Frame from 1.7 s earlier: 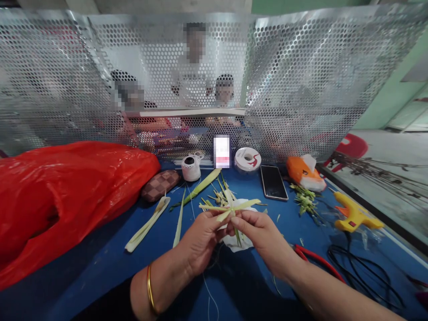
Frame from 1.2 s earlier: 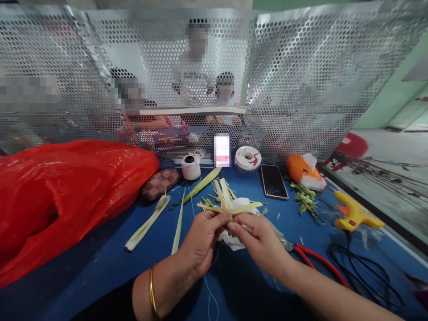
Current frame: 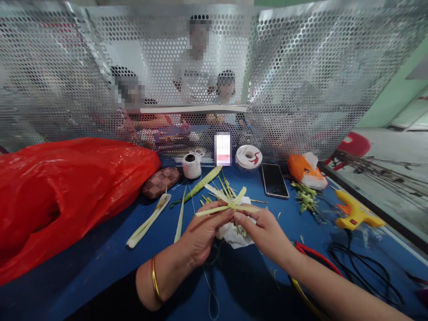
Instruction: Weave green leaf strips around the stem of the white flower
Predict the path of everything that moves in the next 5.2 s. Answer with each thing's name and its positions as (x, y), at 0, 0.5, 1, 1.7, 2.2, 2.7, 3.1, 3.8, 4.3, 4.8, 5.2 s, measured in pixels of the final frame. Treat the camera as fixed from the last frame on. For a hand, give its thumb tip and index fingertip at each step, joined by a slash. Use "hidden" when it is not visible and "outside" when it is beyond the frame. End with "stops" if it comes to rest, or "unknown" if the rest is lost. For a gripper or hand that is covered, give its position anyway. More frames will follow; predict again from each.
woven pale green leaf-strip piece: (232, 206) (231, 205) (233, 207) (240, 215) (241, 221) (245, 228) (247, 231) (236, 217) (243, 212) (244, 209) (241, 213)
left hand: (236, 210)/(233, 210) (242, 208)/(239, 204) (243, 210)/(239, 207) (247, 220)/(246, 226) (245, 218)/(246, 227) (250, 228)/(252, 239) (251, 232)/(246, 251) (240, 215)/(238, 228) (240, 211)/(244, 225) (240, 211)/(245, 225) (246, 217)/(242, 227)
right hand: (234, 212)/(237, 225) (236, 212)/(237, 195) (242, 204)/(245, 216) (239, 211)/(244, 217) (256, 189)/(246, 199) (239, 210)/(245, 218) (239, 211)/(245, 217) (241, 212)/(235, 211) (243, 202)/(245, 210) (245, 198)/(250, 209) (241, 203)/(244, 212)

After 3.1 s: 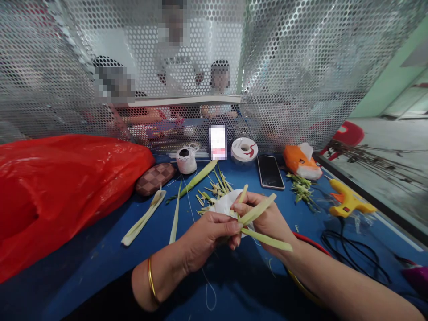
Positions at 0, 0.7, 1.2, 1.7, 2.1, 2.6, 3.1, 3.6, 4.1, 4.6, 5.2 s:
woven pale green leaf-strip piece: (241, 225) (230, 211) (237, 205) (238, 203) (236, 207) (234, 212) (233, 211) (230, 206) (219, 196) (219, 259) (224, 261)
left hand: (245, 225)/(240, 244) (234, 209)/(233, 222) (234, 204)/(238, 218) (234, 204)/(240, 218) (240, 211)/(236, 221) (237, 209)/(234, 210) (233, 210)/(232, 211) (231, 204)/(229, 208) (221, 195)/(219, 199) (223, 257)/(219, 258) (229, 263)/(225, 269)
right hand: (233, 205)/(239, 211) (235, 206)/(229, 205) (237, 195)/(240, 203) (239, 192)/(244, 202) (235, 197)/(238, 206) (231, 202)/(232, 206) (230, 205)/(230, 207) (246, 182)/(240, 190) (239, 192)/(237, 189) (242, 246)/(233, 241) (236, 255)/(231, 262)

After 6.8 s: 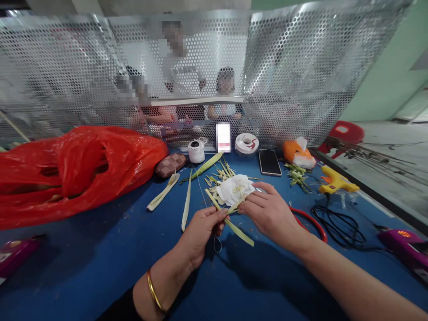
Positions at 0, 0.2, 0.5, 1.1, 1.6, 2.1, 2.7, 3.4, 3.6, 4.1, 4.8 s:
woven pale green leaf-strip piece: (226, 217) (224, 214) (223, 212) (221, 209) (224, 212) (229, 215) (230, 218) (232, 213) (234, 213) (228, 206) (229, 206)
left hand: (230, 207)/(228, 221) (228, 207)/(226, 220) (225, 205)/(224, 217) (224, 203)/(223, 215) (227, 205)/(226, 217) (233, 207)/(234, 223) (235, 211)/(233, 226) (234, 208)/(233, 223) (233, 209)/(233, 222) (229, 205)/(228, 212) (230, 209)/(228, 204)
right hand: (240, 206)/(239, 212) (239, 205)/(237, 208) (244, 201)/(241, 208) (252, 186)/(253, 194) (245, 198)/(241, 203) (238, 207)/(238, 210) (240, 202)/(239, 205) (237, 209)/(238, 219) (237, 208)/(241, 220) (246, 197)/(246, 185) (237, 212)/(239, 209)

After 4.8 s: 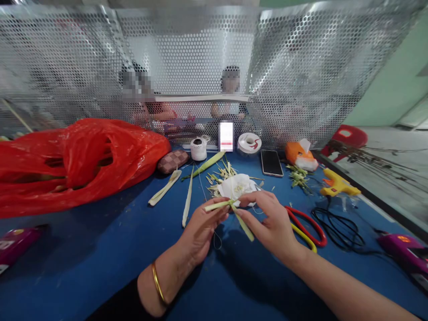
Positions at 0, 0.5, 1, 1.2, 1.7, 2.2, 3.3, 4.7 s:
woven pale green leaf-strip piece: (231, 204) (231, 208) (230, 210) (227, 206) (228, 213) (239, 228) (228, 210) (231, 215)
left hand: (233, 206)/(230, 201) (243, 213)/(235, 200) (235, 206)/(233, 204) (231, 201)/(235, 202) (236, 208)/(234, 214) (246, 219)/(251, 232) (235, 204)/(239, 206) (239, 211)/(239, 213)
right hand: (239, 210)/(241, 207) (236, 213)/(238, 215) (237, 218)/(237, 227) (246, 203)/(240, 198) (241, 210)/(247, 224) (239, 206)/(233, 210) (229, 214)/(230, 220) (242, 202)/(240, 206)

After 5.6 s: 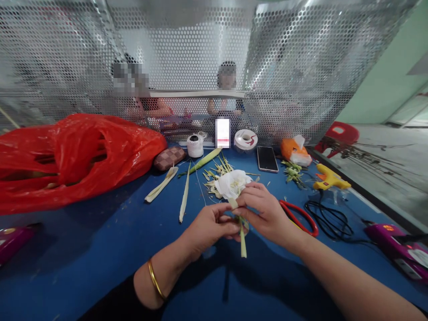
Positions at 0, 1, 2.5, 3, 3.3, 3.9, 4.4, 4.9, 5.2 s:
woven pale green leaf-strip piece: (238, 217) (226, 202) (227, 210) (227, 218) (220, 213) (214, 208) (223, 213) stops
left hand: (248, 226)/(244, 218) (230, 201)/(230, 192) (235, 208)/(238, 210) (239, 220)/(241, 225) unknown
right hand: (234, 207)/(238, 215) (233, 206)/(232, 214) (237, 201)/(236, 207) (229, 223)/(228, 229) (230, 234)/(225, 232) (227, 228)/(222, 229) (228, 221)/(224, 227) (232, 207)/(232, 212) (232, 211)/(233, 212)

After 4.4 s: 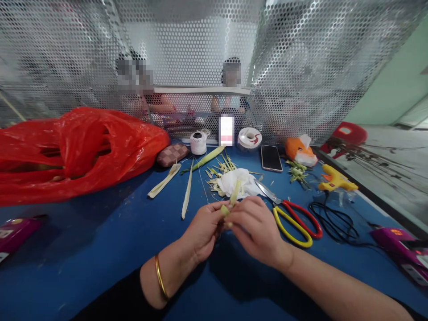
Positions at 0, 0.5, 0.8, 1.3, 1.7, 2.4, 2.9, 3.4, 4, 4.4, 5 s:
left hand: (239, 207)/(239, 204) (235, 208)/(238, 203) (233, 211)/(233, 208) (225, 205)/(230, 205) (221, 204)/(227, 204) (225, 208)/(229, 208) (226, 209)/(229, 209) (225, 209)/(229, 210) (230, 205)/(229, 207) (234, 208)/(235, 207) (229, 209)/(231, 205)
right hand: (231, 219)/(226, 225) (235, 206)/(235, 210) (234, 209)/(236, 210) (247, 219)/(226, 221) (233, 218)/(223, 216) (234, 223)/(230, 222) (232, 220)/(228, 222) (234, 223)/(231, 225) (231, 211)/(231, 217) (234, 208)/(235, 214) (231, 209)/(234, 209)

